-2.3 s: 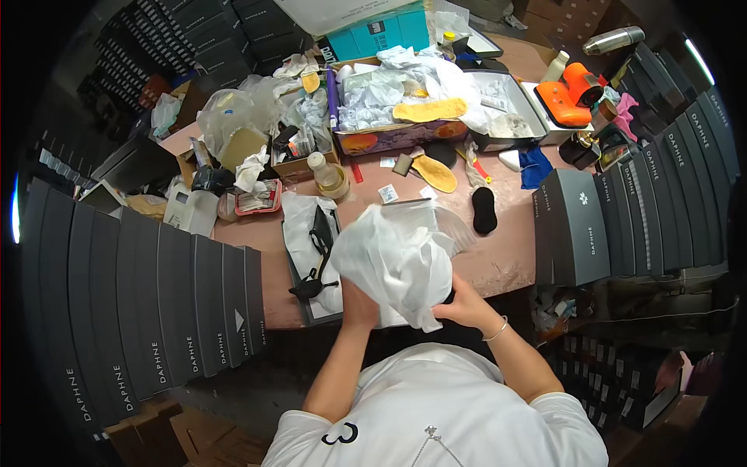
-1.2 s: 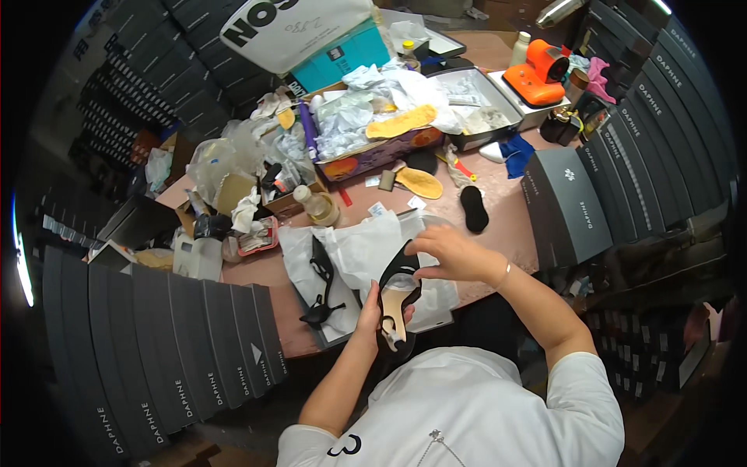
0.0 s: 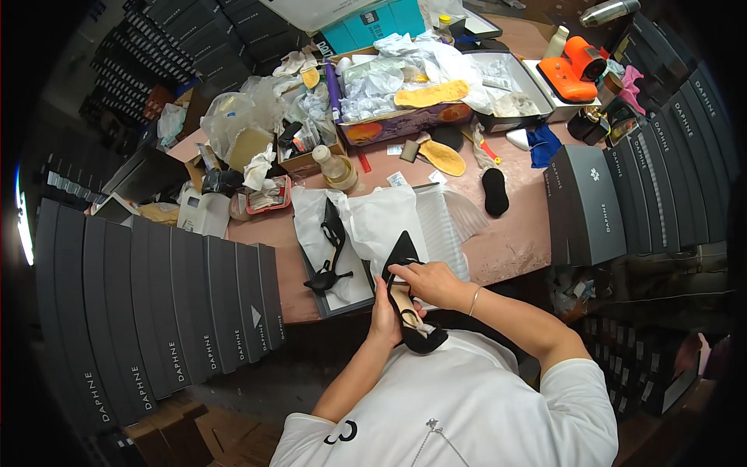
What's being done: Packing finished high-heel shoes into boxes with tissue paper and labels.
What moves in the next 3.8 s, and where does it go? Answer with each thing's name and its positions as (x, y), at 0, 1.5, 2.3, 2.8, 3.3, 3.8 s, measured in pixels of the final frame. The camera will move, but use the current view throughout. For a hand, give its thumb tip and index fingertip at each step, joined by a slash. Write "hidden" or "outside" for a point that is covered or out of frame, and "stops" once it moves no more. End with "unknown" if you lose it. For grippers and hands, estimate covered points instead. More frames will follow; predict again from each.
black high-heel shoe: (405, 294) (374, 262) (374, 252) (383, 283) (391, 284) (401, 287)
left hand: (374, 276)/(413, 283) (343, 251)/(376, 250) (341, 261)/(373, 251) (355, 251)/(377, 257) (373, 252)/(386, 252) (375, 252)/(394, 253)
right hand: (410, 288)/(394, 267) (406, 258)/(404, 245) (369, 274)/(365, 266) (357, 295)/(366, 291) (384, 320)/(393, 310) (380, 310)/(398, 295)

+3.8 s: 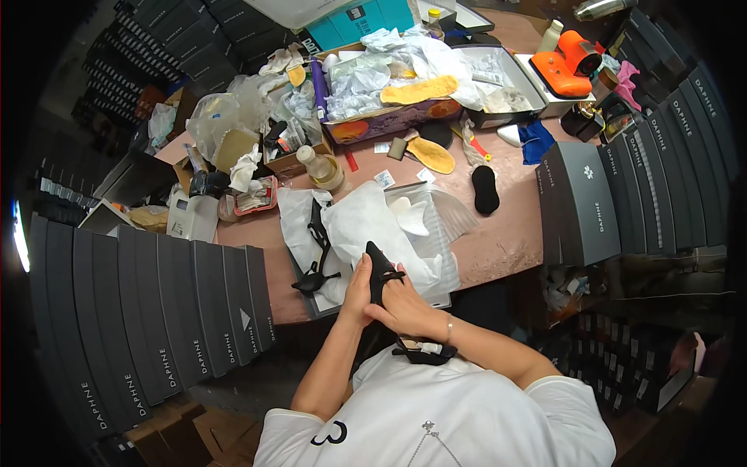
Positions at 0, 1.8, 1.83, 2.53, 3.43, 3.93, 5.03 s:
black high-heel shoe: (389, 290) (372, 267) (372, 267) (377, 287) (385, 261) (387, 280) (348, 271)
white toe insert: (407, 216) (370, 267) (370, 266) (375, 274) (386, 252) (388, 271) hidden
left hand: (361, 254)/(382, 255) (380, 269)/(380, 261) (381, 270)/(381, 262) (364, 282)/(390, 284) (369, 260)/(393, 258) (377, 277)/(397, 272) (349, 260)/(374, 255)
right hand: (367, 313)/(386, 297) (401, 282)/(389, 263) (403, 281)/(390, 264) (405, 257)/(387, 229) (403, 288)/(396, 262) (393, 285)/(394, 271) (403, 294)/(385, 254)

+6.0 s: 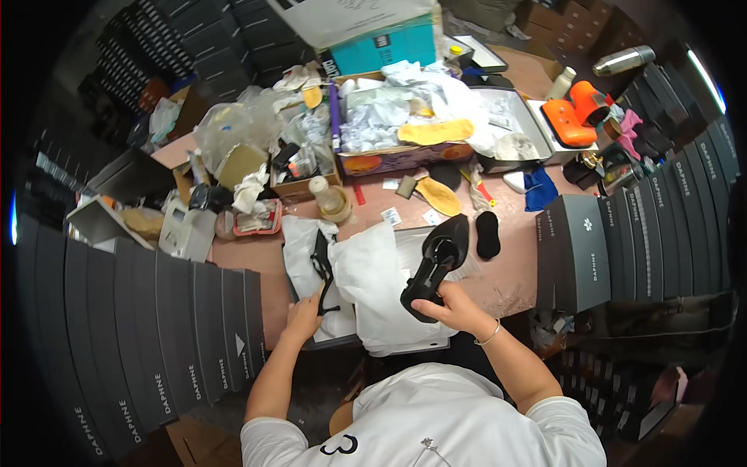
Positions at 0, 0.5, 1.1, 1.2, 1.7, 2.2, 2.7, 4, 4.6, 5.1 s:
black high-heel shoe: (435, 266) (430, 286) (414, 320) (419, 320) (425, 324) (424, 313) (425, 315) (431, 297) stops
black high-heel shoe: (321, 269) (328, 280) (372, 331) (379, 332) (386, 330) (381, 322) (376, 326) (398, 331) (379, 315) (401, 315)
left hand: (321, 314)/(318, 296) (333, 304)/(343, 289) (362, 312)/(379, 303) (372, 315)/(388, 306) (378, 317)/(395, 312) (377, 331)/(395, 326) (378, 323)/(389, 314) (409, 322)/(412, 321) (337, 290)/(384, 291) (346, 316)/(342, 295)
right hand: (413, 305)/(416, 297) (419, 322)/(415, 315) (418, 344)/(404, 331) (421, 347)/(407, 334) (434, 344)/(406, 319) (429, 347)/(408, 335) (428, 328)/(410, 316) (441, 309)/(426, 292) (475, 240)/(490, 214) (421, 292)/(415, 274)

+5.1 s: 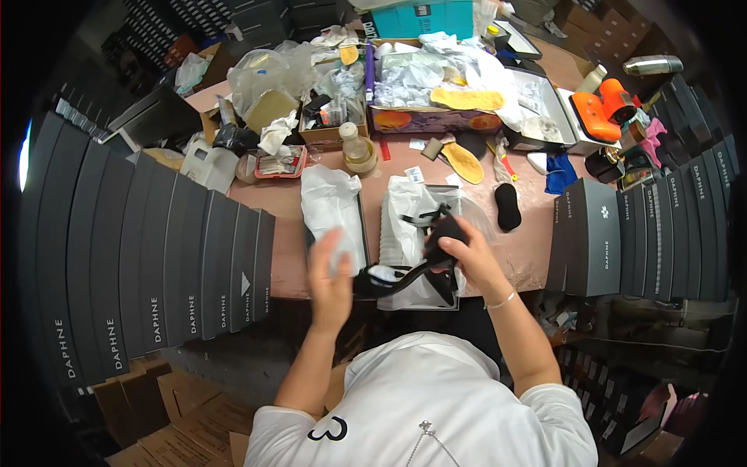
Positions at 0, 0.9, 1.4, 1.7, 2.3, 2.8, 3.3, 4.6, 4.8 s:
black high-heel shoe: (439, 271) (439, 271) (439, 271) (439, 271) (439, 271) (439, 271) (426, 255) (411, 296) (465, 272)
black high-heel shoe: (414, 264) (375, 282) (468, 233) (468, 232) (422, 235) (507, 255) (527, 227) stops
white fabric shoe bag: (333, 214) (333, 214) (346, 214) (349, 209) (411, 208) (517, 260) (532, 224) (523, 232) (523, 232)
left hand: (359, 258)/(357, 238) (321, 233)/(333, 224) (332, 191)/(327, 194) (311, 196)/(297, 198) (413, 297)/(436, 274) (494, 349)/(527, 330) (419, 255)/(421, 254) (373, 230)/(394, 240) (382, 185)/(371, 178)
right hand: (437, 241)/(431, 226) (412, 348)/(397, 307) (525, 254)/(501, 244) (521, 258)/(507, 247) (456, 270)/(441, 250) (482, 280)/(487, 254) (493, 271)/(497, 241) (452, 339)/(424, 300) (473, 330)/(447, 284)

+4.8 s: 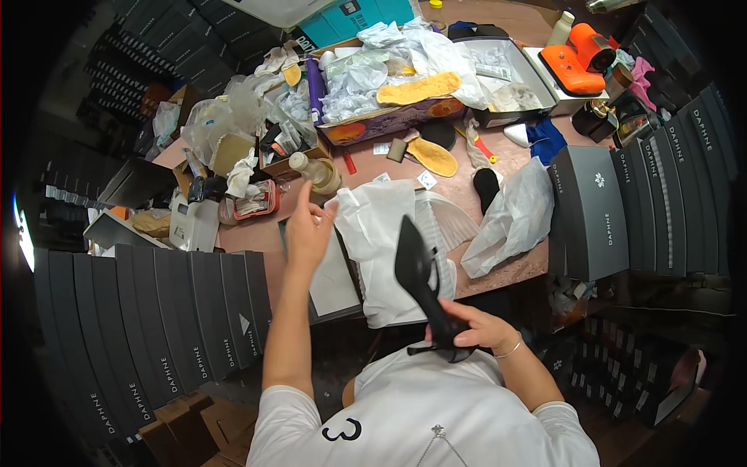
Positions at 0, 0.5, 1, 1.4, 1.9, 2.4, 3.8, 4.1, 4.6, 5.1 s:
black high-heel shoe: (428, 294) (503, 266) (423, 316) (399, 250) (390, 262) (386, 253) (396, 255) (392, 255) hidden hidden
black high-heel shoe: (517, 214) (517, 214) (517, 214) (517, 214) (517, 214) (517, 214) (544, 204) (484, 201) (377, 280) (415, 247)
white fabric shoe bag: (379, 239) (376, 181) (391, 217) (393, 243) (405, 274) (388, 248) (396, 255) (392, 255) hidden hidden
white fabric shoe bag: (512, 219) (512, 219) (512, 219) (512, 219) (512, 219) (512, 219) (543, 213) (481, 223) (373, 281) (414, 247)
left hand: (339, 210)/(330, 202) (328, 170)/(307, 192) (356, 279)/(367, 252) (400, 334)/(417, 312) (370, 341)/(369, 308) (387, 306)/(369, 277) (424, 278)/(413, 262) (413, 244)/(440, 246) (347, 270)/(320, 238) (430, 261)/(408, 242)
right hand: (452, 348)/(424, 300) (534, 287)/(489, 275) (464, 332)/(419, 295) (404, 285)/(396, 268) (382, 297)/(381, 253) (434, 283)/(411, 260) (566, 185)/(565, 185) (482, 254)/(475, 252) (402, 337)/(408, 279) (458, 275)/(458, 276)

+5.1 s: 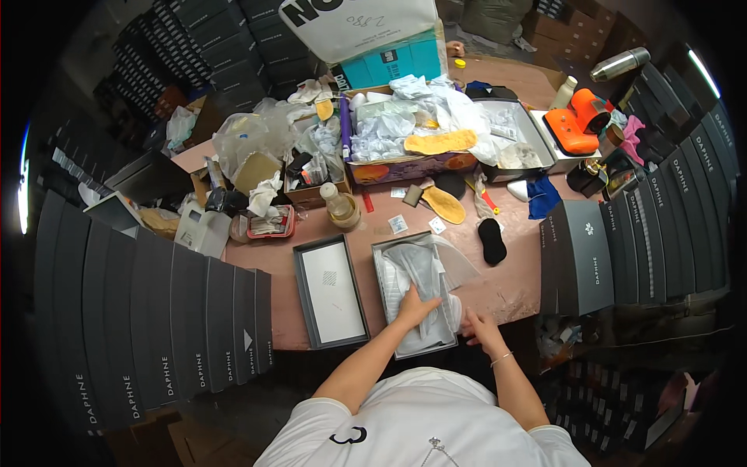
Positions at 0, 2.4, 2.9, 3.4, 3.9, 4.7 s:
gray shoebox with tissue lining: (72, 321) (72, 321) (78, 349) (409, 326) (419, 303) (416, 299)
gray shoebox lid: (50, 315) (50, 315) (53, 291) (410, 314) (371, 289) (323, 306)
left hand: (436, 299)/(415, 281) (417, 390)/(410, 356) unknown
right hand: (461, 313)/(460, 315) (514, 229)/(507, 178) (54, 280)/(89, 257) (431, 327)/(435, 310) (388, 337)/(387, 324) (406, 322)/(405, 312)

